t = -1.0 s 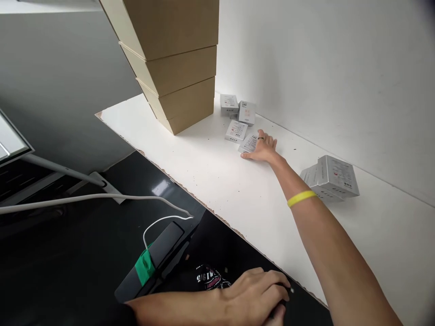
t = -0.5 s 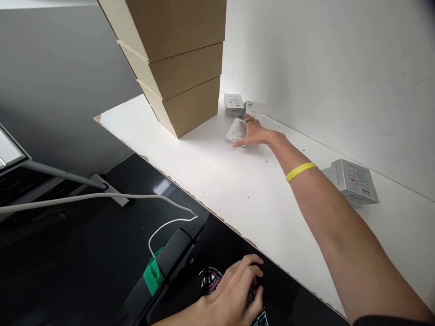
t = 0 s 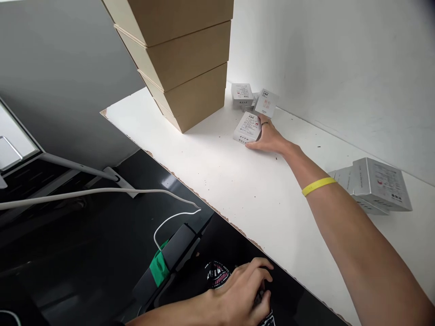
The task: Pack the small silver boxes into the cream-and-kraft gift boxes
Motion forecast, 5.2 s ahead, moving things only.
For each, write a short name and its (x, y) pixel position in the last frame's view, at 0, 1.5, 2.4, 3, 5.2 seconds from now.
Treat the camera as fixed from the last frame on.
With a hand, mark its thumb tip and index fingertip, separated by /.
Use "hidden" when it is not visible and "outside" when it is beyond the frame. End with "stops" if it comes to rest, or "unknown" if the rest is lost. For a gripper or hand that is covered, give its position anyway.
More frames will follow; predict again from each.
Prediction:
small silver box: (249, 127) (374, 265) (386, 279) (345, 263) (308, 165)
small silver box: (242, 138) (335, 260) (354, 277) (330, 265) (296, 178)
left hand: (266, 299)/(272, 286) (353, 289)/(350, 232) (373, 299)/(381, 262) (342, 269)/(351, 242) outside
right hand: (247, 148)/(255, 118) (346, 288)/(341, 250) (385, 299)/(365, 264) (329, 267)/(334, 229) unknown

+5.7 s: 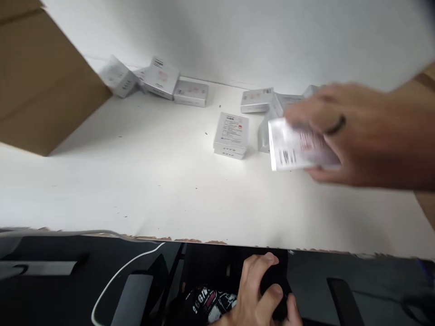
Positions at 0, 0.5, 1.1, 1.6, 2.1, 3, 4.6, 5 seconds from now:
small silver box: (299, 145) (351, 201) (355, 203) hidden hidden (295, 211) (270, 237) (262, 199)
left hand: (275, 294)/(283, 296) (291, 294)/(300, 292) (289, 286)/(297, 277) (294, 289)/(303, 280) (308, 308)/(320, 293) (277, 227)/(276, 205) (272, 260)/(249, 204) (253, 255)/(232, 198)
right hand: (302, 167)/(282, 129) (346, 215)/(335, 197) (351, 219)/(368, 196) unknown

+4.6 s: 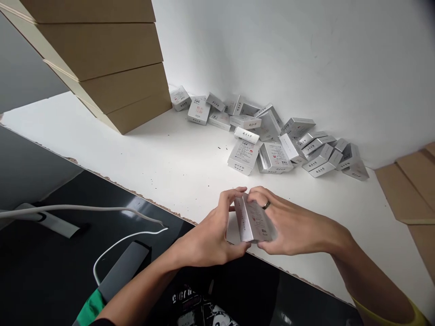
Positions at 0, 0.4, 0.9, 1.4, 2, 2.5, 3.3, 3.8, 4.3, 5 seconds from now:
small silver box: (254, 220) (256, 201) (245, 153) (243, 150) (200, 158) stops
small silver box: (290, 148) (290, 148) (290, 148) (290, 148) (290, 148) (292, 143) (291, 144) (293, 155) (322, 169) (339, 264)
small silver box: hidden hidden hidden hidden hidden hidden hidden hidden (314, 187) (321, 168)
left hand: (253, 248)/(246, 199) (239, 240)/(235, 192) (237, 259)/(237, 215) (236, 260)/(236, 211) outside/(255, 262) (267, 322)/(273, 271) outside/(278, 274) outside/(279, 283) outside/(276, 291) (266, 314)/(275, 287)

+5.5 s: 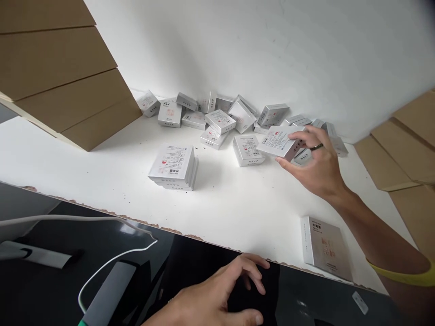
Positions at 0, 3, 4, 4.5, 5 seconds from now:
small silver box: (280, 143) (272, 137) hidden hidden hidden
stack of small silver boxes: (213, 138) (213, 138) (213, 138) (209, 140) (205, 142)
left hand: outside/(261, 292) (243, 325)/(247, 286) (244, 325)/(251, 296) unknown
right hand: (279, 158)/(289, 139) (301, 183)/(296, 160) (216, 129)/(221, 118) unknown

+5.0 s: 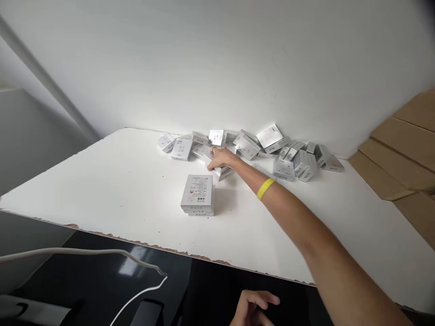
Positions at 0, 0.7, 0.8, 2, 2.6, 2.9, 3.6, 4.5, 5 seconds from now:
stack of small silver boxes: (222, 169) (258, 174) (259, 175) (263, 161) (263, 161) (263, 160) (246, 171) (234, 176) (234, 176)
left hand: outside/(263, 310) outside/(273, 299) outside/(274, 301) outside/(278, 304) outside/(297, 313) outside/(298, 317) outside outside/(292, 312) outside/(295, 317)
right hand: (211, 168)/(213, 154) (250, 179)/(259, 160) (254, 182)/(260, 162) (267, 140)/(280, 141) (257, 184)/(280, 173) (245, 173)/(276, 167) (240, 188)/(254, 173) (277, 169)/(294, 164) (277, 171)/(289, 164)

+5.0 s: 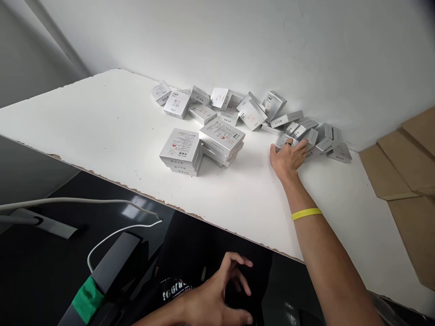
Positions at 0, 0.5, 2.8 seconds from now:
small silver box: (285, 143) (276, 163) hidden
right hand: (273, 147)/(288, 143) (291, 167)/(295, 149) unknown

